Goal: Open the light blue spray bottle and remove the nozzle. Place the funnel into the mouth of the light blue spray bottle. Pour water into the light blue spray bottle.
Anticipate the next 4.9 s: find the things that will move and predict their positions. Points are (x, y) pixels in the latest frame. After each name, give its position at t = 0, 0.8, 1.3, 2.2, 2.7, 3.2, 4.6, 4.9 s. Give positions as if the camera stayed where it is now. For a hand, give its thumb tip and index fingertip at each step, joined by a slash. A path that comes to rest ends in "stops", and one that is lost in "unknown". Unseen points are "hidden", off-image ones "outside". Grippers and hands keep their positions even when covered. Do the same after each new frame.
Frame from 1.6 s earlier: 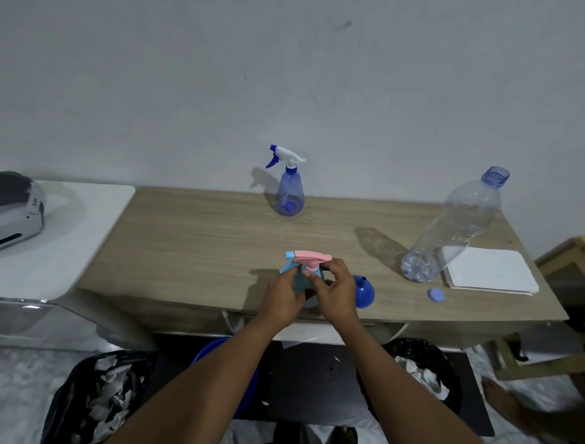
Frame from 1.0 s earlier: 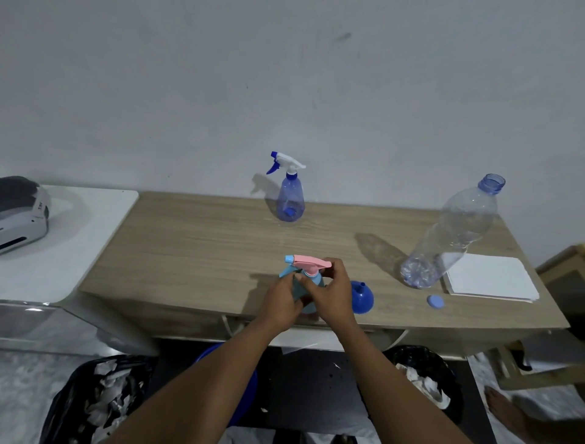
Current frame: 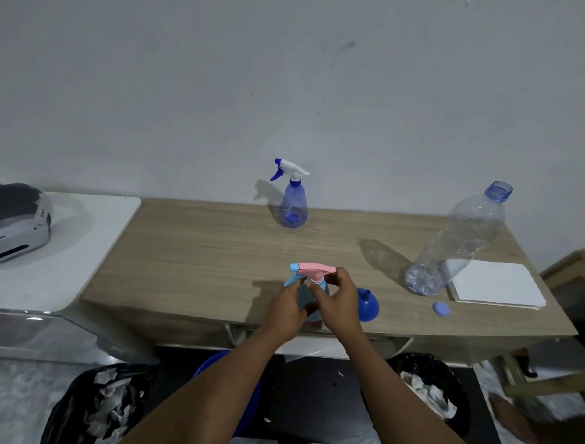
light blue spray bottle body: (309, 298) (313, 298) (314, 298) (314, 300) (315, 299) (313, 300) (344, 293) (349, 291)
pink and blue spray nozzle: (312, 271) (375, 248) (371, 256) stops
blue funnel: (367, 305) (367, 305) (367, 305) (352, 286) (353, 280) (337, 269) (349, 260) (349, 260)
left hand: (309, 306)/(310, 282) (316, 306)/(306, 277) (316, 305)/(307, 276) (318, 306)/(309, 278) (317, 306)/(310, 277) (319, 305)/(309, 276) (351, 296)/(337, 272) (353, 295)/(341, 273)
right hand: (310, 283)/(320, 272) (378, 256)/(380, 267) (383, 257)/(385, 259) (342, 295)/(364, 273) (338, 291)/(359, 268) (327, 288)/(343, 239) (442, 247)/(493, 239) (454, 239)/(482, 229)

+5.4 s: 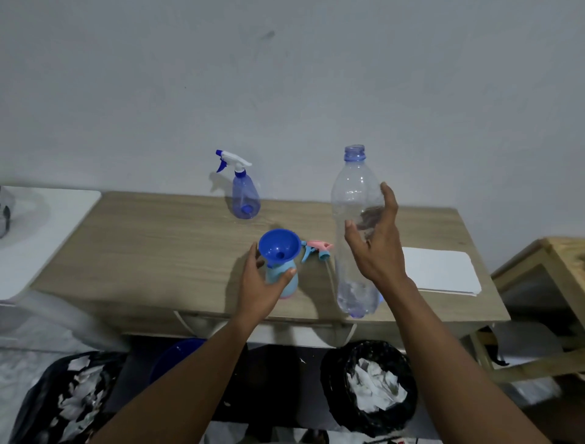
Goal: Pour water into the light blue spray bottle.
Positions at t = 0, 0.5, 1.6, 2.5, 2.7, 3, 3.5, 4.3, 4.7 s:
large clear plastic water bottle: (356, 233) (350, 289) (381, 291) (399, 285) (401, 285) (400, 285) (370, 264) (378, 223) (378, 223)
left hand: (294, 272)/(265, 244) (301, 262)/(273, 236) (298, 257)/(271, 233) (300, 258)/(270, 232) (300, 259)/(270, 233) (301, 259)/(271, 233) (300, 260)/(272, 235) (299, 270)/(271, 246) (280, 275)/(273, 260)
right hand: (348, 222)/(383, 185) (321, 259)/(327, 215) (332, 264)/(323, 221) (336, 264)/(323, 223) (336, 264)/(323, 223) (338, 263)/(326, 221) (352, 247)/(365, 215) (374, 237)/(412, 219) (271, 278)/(292, 223)

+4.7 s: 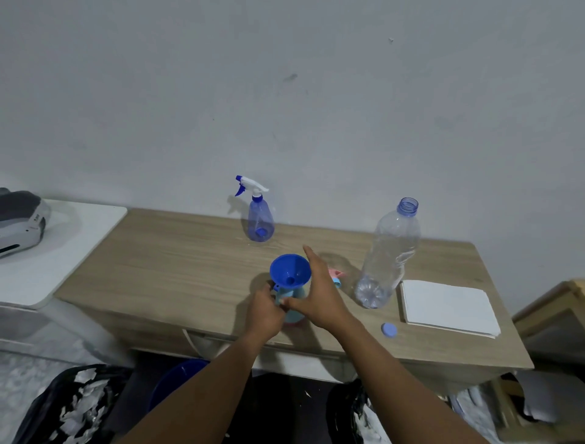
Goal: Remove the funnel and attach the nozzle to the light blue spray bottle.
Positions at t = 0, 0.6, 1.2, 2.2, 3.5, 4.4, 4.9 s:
light blue spray bottle body: (292, 305) (290, 301) (284, 294) (282, 291) (275, 291) (273, 292) (269, 289)
pink and blue spray nozzle: (335, 276) (335, 276) (335, 276) (325, 271) (277, 258) (281, 262) (281, 261)
blue funnel: (290, 272) (300, 257) (312, 309) (304, 313) stops
left hand: (288, 300)/(283, 284) (295, 298)/(284, 283) (287, 294)/(274, 278) (286, 291)/(274, 275) (274, 295)/(274, 271) (275, 297)/(275, 272) (276, 289)/(273, 271)
right hand: (279, 302)/(303, 248) (287, 273)/(315, 235) (302, 325)/(313, 289) (329, 281)/(336, 279) (275, 272)/(276, 263) (266, 275)/(283, 268) (270, 275)/(281, 266)

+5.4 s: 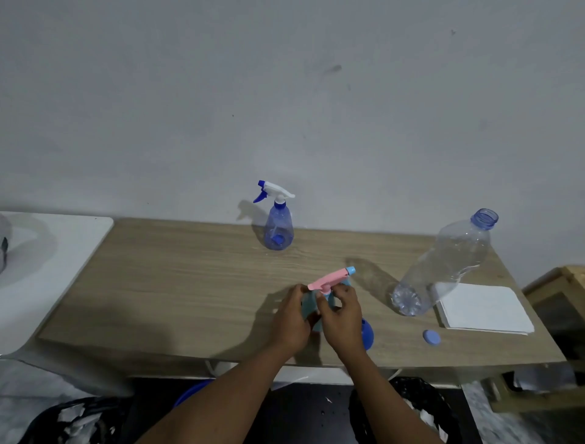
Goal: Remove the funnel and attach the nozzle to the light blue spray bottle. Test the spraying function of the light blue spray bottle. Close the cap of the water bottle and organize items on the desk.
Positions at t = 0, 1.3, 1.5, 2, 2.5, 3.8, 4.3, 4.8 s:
light blue spray bottle body: (315, 310) (321, 331) (338, 378) (350, 410) (356, 386) (316, 229) stops
pink and blue spray nozzle: (330, 280) (352, 282) (351, 308) (354, 335) (380, 317) (316, 195) stops
left hand: (324, 309)/(318, 290) (286, 350)/(260, 310) (287, 349)/(261, 310) (286, 356)/(264, 320) (293, 353)/(263, 314) (297, 342)/(256, 296) (296, 343)/(255, 297) (330, 327)/(312, 300)
right hand: (319, 294)/(323, 286) (341, 274)/(337, 279) (342, 297)/(329, 322) (346, 322)/(335, 352) (374, 309)/(378, 321) (322, 204)/(321, 198) (347, 291)/(357, 277) (437, 354)/(434, 338)

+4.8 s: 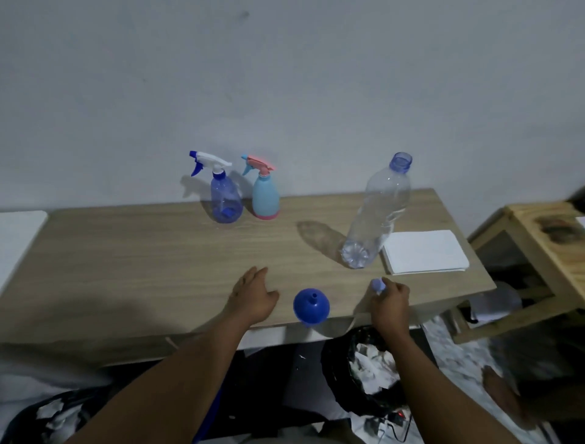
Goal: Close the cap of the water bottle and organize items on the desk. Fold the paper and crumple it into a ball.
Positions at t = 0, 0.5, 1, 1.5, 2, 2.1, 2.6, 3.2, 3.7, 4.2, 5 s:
blue funnel: (312, 306) (312, 306) (312, 306) (312, 306) (312, 306) (312, 306) (312, 306) (310, 304) (305, 235) (300, 210) (296, 208)
large clear plastic water bottle: (377, 213) (377, 213) (382, 215) (384, 215) (383, 214) (383, 215) (387, 215) (373, 211) (364, 173) (336, 158) (330, 158)
small blue bottle cap: (378, 286) (401, 245) (411, 158) (414, 159) (407, 158) (409, 160) (416, 159) (391, 162) (386, 121) (344, 112) (341, 108)
left hand: (279, 288)/(263, 265) (416, 210)/(369, 160) (409, 198)/(381, 165) (411, 199)/(378, 167) (407, 198)/(374, 167) (407, 201)/(373, 170) (410, 199)/(378, 167) (333, 316)/(301, 284) (315, 242)/(299, 224) (304, 214)/(294, 204) (332, 225)/(318, 213)
right hand: (382, 298)/(381, 285) (395, 249)/(396, 239) (411, 160)/(398, 142) (391, 161)/(410, 157) (394, 161)/(393, 152) (391, 163)/(399, 159) (391, 163)/(400, 153) (358, 256)/(379, 230) (340, 216)/(359, 197) (320, 200)/(337, 177) (357, 213)/(372, 194)

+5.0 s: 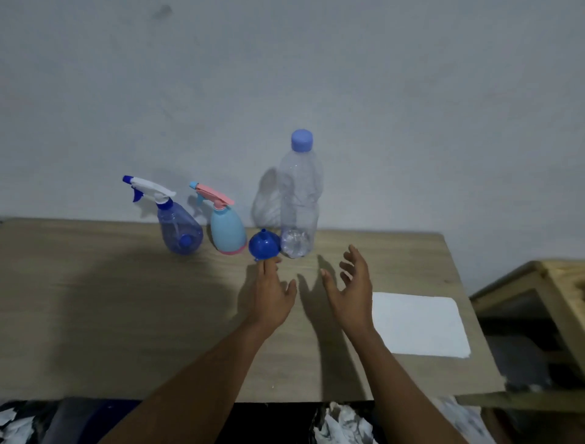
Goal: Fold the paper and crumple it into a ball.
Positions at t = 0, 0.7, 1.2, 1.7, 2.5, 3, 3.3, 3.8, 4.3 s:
white paper sheet: (418, 323) (410, 325) (411, 319) (412, 297) (156, 310) (116, 283) (108, 285) (119, 282) (146, 285)
left hand: (293, 281)/(280, 261) (377, 303)/(375, 299) (377, 320)/(379, 313) (358, 279)/(356, 280) (122, 316)/(130, 286) (91, 286)/(91, 265) (104, 282)/(108, 263) (109, 297)/(116, 274) (134, 299)/(144, 272)
right hand: (324, 272)/(349, 247) (434, 322)/(430, 302) (439, 313)/(433, 309) (454, 288)/(465, 284) (203, 323)/(205, 292) (154, 286)/(172, 262) (126, 290)/(133, 262) (126, 294)/(142, 271) (157, 296)/(170, 270)

